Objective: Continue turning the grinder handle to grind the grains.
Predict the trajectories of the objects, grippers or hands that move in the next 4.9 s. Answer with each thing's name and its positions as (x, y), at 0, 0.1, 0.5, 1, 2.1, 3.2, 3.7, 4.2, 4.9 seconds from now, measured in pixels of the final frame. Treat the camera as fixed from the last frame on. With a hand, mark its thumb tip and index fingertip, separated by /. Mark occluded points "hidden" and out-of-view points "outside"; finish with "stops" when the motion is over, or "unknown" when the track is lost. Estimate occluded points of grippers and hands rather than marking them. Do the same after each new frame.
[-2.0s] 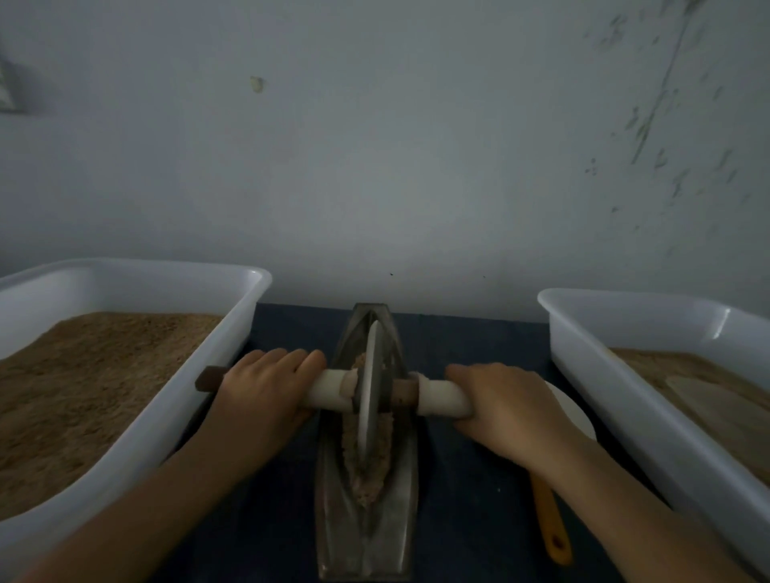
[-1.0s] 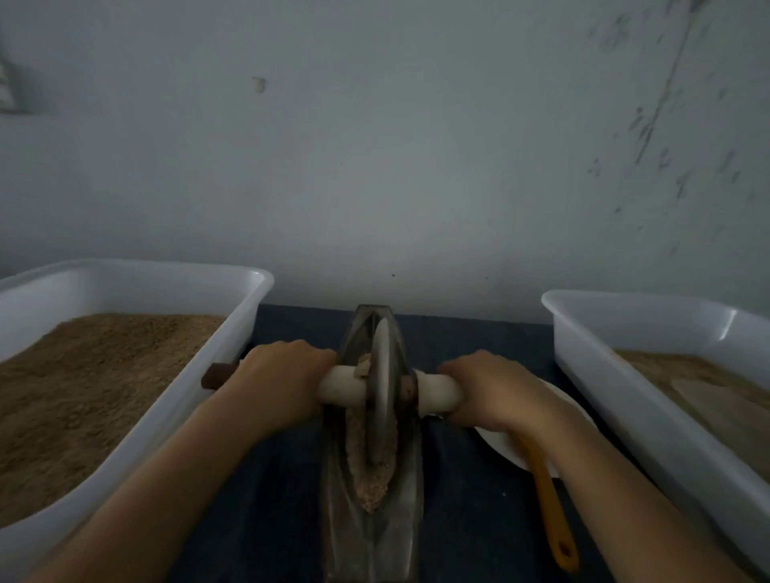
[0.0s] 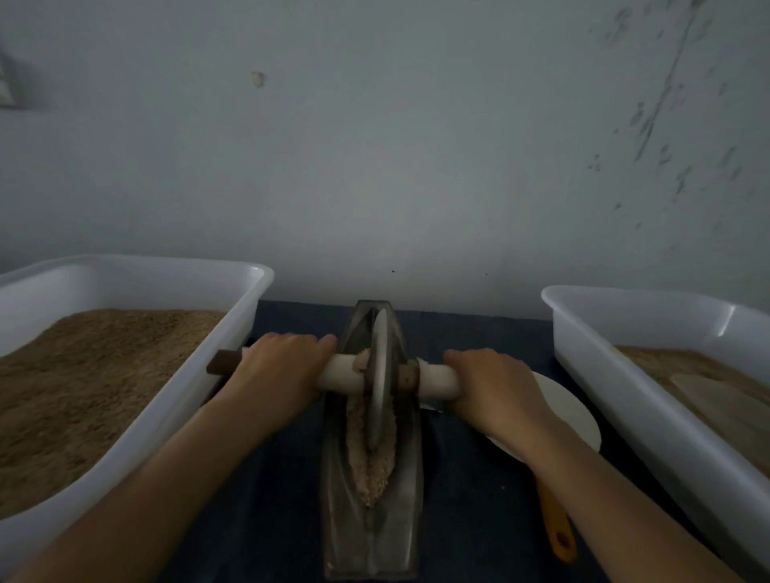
metal grinding wheel with axle handle: (381, 377) (380, 358) (381, 378) (383, 369) (373, 348) (373, 352) (381, 377) (379, 372) (377, 351)
left hand: (333, 376)/(337, 350) (335, 356)/(337, 333) (337, 375)/(340, 350) (335, 367)/(333, 347) (322, 360)/(317, 343) (335, 355)/(330, 336) (333, 378)/(333, 359) (333, 370)/(332, 353) (336, 352)/(331, 334)
right hand: (436, 387)/(443, 376) (434, 366)/(441, 353) (442, 393)/(450, 385) (437, 380)/(442, 366) (445, 349)/(443, 340) (445, 360)/(449, 351) (450, 408)/(447, 390) (441, 387)/(440, 373) (433, 354)/(436, 346)

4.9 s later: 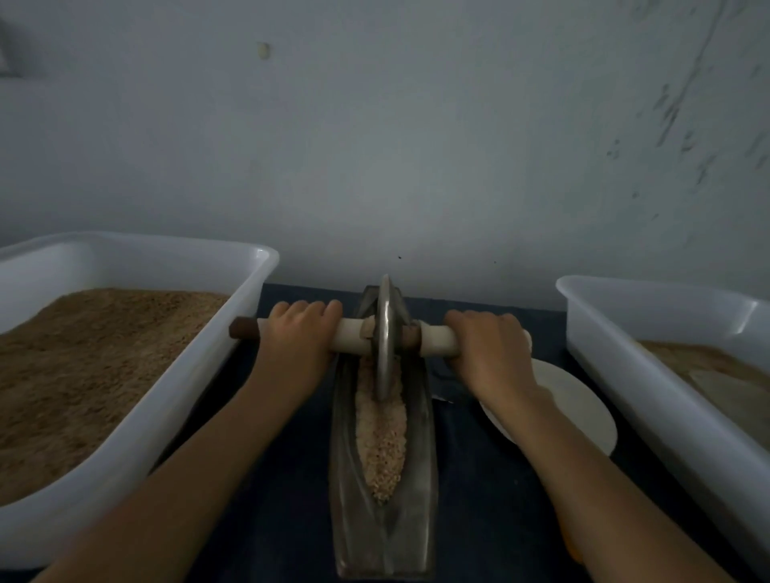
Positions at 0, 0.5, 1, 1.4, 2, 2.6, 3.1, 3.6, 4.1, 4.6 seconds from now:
metal grinding wheel with axle handle: (386, 338) (392, 385) (384, 338) (390, 371) (383, 340) (388, 387) (380, 339) (389, 394) (384, 338) (388, 399)
left hand: (344, 338)/(339, 320) (332, 388)/(340, 366) (342, 337)/(338, 319) (341, 367)/(344, 344) (337, 348)/(336, 326) (323, 399)/(331, 374) (337, 345)/(336, 321) (320, 408)/(331, 383) (329, 350)/(330, 328) (316, 416)/(326, 395)
right hand: (444, 342)/(448, 334) (474, 434)/(469, 411) (455, 345)/(460, 339) (475, 413)/(467, 392) (453, 347)/(458, 341) (485, 428)/(476, 409) (453, 343)/(456, 335) (485, 441)/(477, 420) (451, 351)/(457, 337) (486, 446)/(475, 421)

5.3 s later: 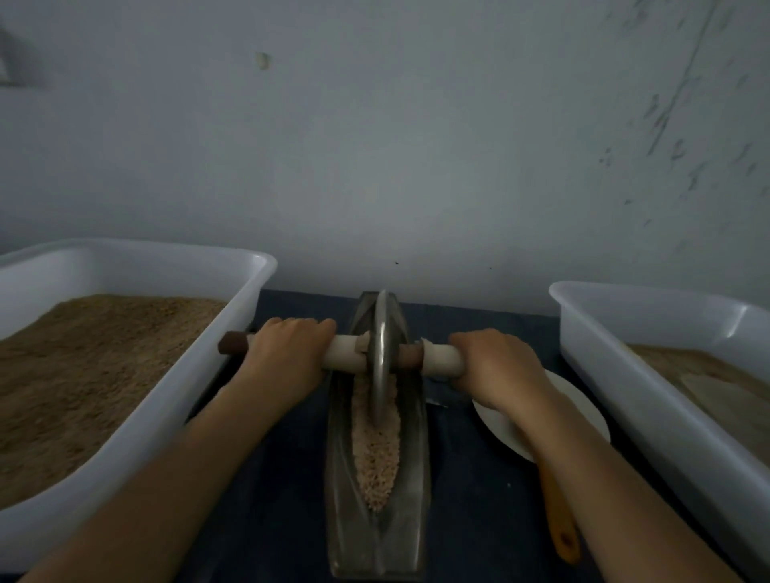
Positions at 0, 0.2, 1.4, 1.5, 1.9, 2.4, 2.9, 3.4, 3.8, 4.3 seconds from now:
metal grinding wheel with axle handle: (381, 356) (383, 386) (384, 401) (382, 401) (384, 343) (385, 395) (383, 360) (383, 372) (382, 395) (386, 345)
left hand: (333, 354)/(333, 337) (324, 395)/(332, 370) (342, 369)/(329, 397) (340, 368)/(330, 396) (328, 327)/(346, 285) (338, 353)/(318, 374) (305, 367)/(319, 316) (336, 350)/(326, 337) (312, 384)/(307, 388) (327, 327)/(343, 283)
right hand: (445, 371)/(452, 360) (467, 428)/(462, 406) (456, 424)/(465, 409) (453, 420)/(461, 405) (439, 356)/(447, 346) (450, 408)/(462, 400) (440, 369)/(452, 360) (444, 386)/(459, 380) (446, 404)/(463, 397) (436, 362)/(447, 350)

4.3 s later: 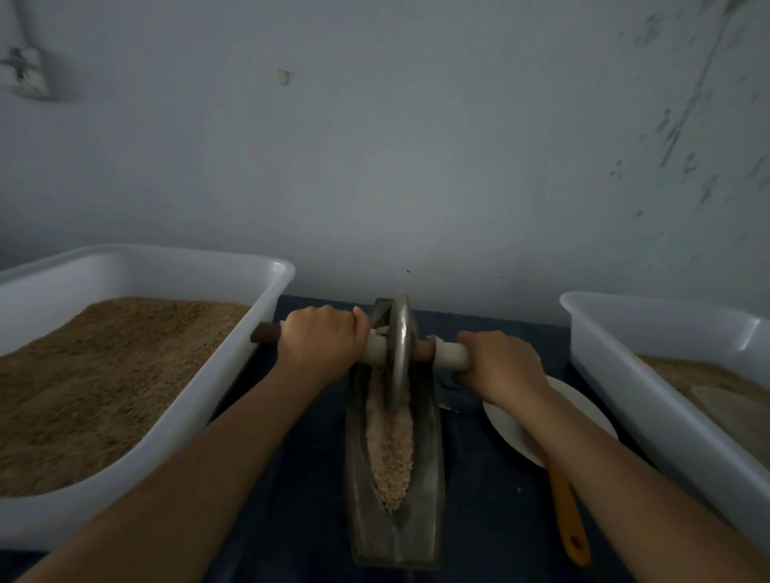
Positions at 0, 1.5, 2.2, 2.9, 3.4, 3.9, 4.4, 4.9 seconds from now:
metal grinding wheel with axle handle: (401, 350) (398, 396) (400, 345) (400, 405) (396, 345) (401, 404) (399, 355) (402, 383)
left hand: (344, 332)/(360, 290) (346, 362)/(326, 393) (343, 329)/(356, 288) (347, 359)/(330, 400) (342, 324)/(355, 287) (350, 358)/(330, 405) (311, 362)/(329, 323) (347, 359)/(335, 357)
right hand: (449, 367)/(459, 356) (456, 408)/(471, 400) (451, 360)/(456, 349) (461, 417)/(478, 412) (450, 365)/(454, 353) (462, 423)/(480, 418) (451, 374)/(458, 363) (454, 397)/(466, 388)

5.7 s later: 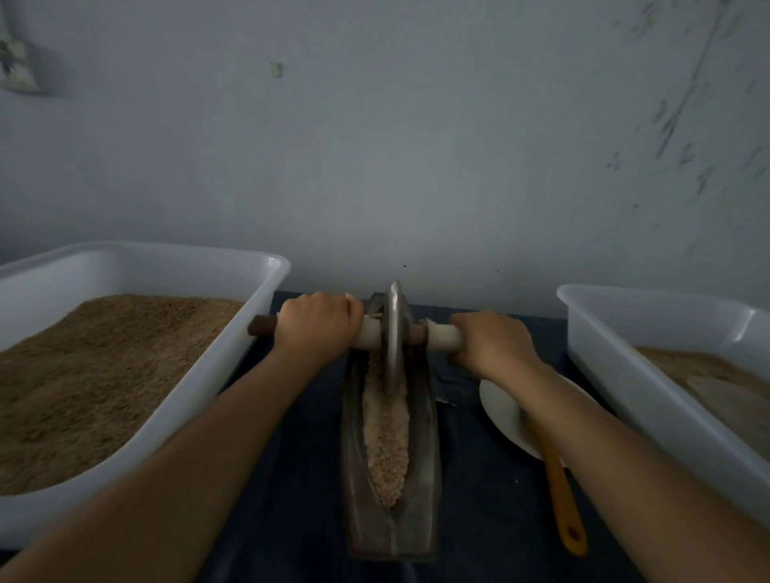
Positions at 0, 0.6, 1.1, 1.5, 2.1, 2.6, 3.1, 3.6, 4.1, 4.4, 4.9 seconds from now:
metal grinding wheel with axle handle: (393, 335) (396, 399) (397, 336) (401, 369) (393, 358) (392, 346) (397, 394) (387, 332) (399, 387) (391, 376) (393, 339)
left hand: (337, 309)/(347, 281) (335, 358)/(310, 393) (335, 315)/(352, 273) (338, 353)/(357, 305) (312, 358)/(328, 307) (337, 332)/(353, 289) (308, 402)/(321, 360) (332, 307)/(320, 314) (305, 400)/(315, 364) (303, 385)/(315, 349) (330, 334)/(339, 290)
right hand: (449, 347)/(452, 341) (460, 411)/(474, 405) (448, 351)/(453, 342) (452, 385)/(460, 377) (449, 374)/(459, 367) (450, 359)/(453, 350) (460, 410)/(463, 403) (449, 337)/(455, 336) (455, 406)/(469, 396) (450, 391)/(470, 387) (448, 352)/(455, 345)

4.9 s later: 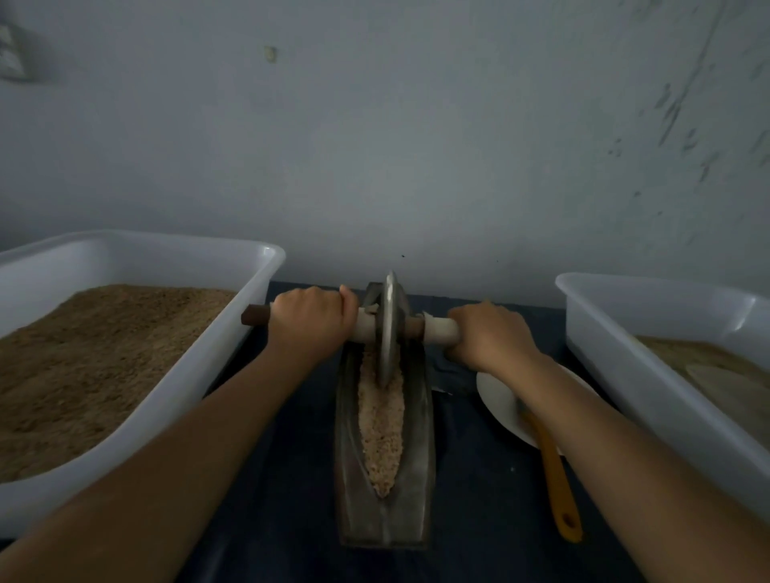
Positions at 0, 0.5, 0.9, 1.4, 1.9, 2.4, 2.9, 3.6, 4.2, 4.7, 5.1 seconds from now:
metal grinding wheel with axle handle: (389, 328) (391, 386) (389, 338) (387, 351) (387, 373) (386, 324) (392, 384) (390, 325) (388, 382) (385, 319) (394, 373)
left hand: (324, 323)/(334, 279) (317, 387)/(315, 364) (303, 349)/(317, 303) (311, 354)/(316, 331) (308, 380)/(312, 357) (327, 304)/(339, 265) (340, 355)/(334, 340) (331, 304)/(344, 268) (299, 392)/(309, 351) (325, 297)/(334, 269) (338, 337)/(321, 360)
right hand: (444, 341)/(451, 334) (458, 406)/(459, 388) (444, 356)/(452, 346) (446, 364)/(459, 359) (451, 386)/(462, 380) (448, 329)/(451, 327) (458, 398)/(462, 387) (451, 339)/(455, 335) (460, 399)/(461, 388) (451, 328)/(456, 325) (459, 390)/(473, 391)

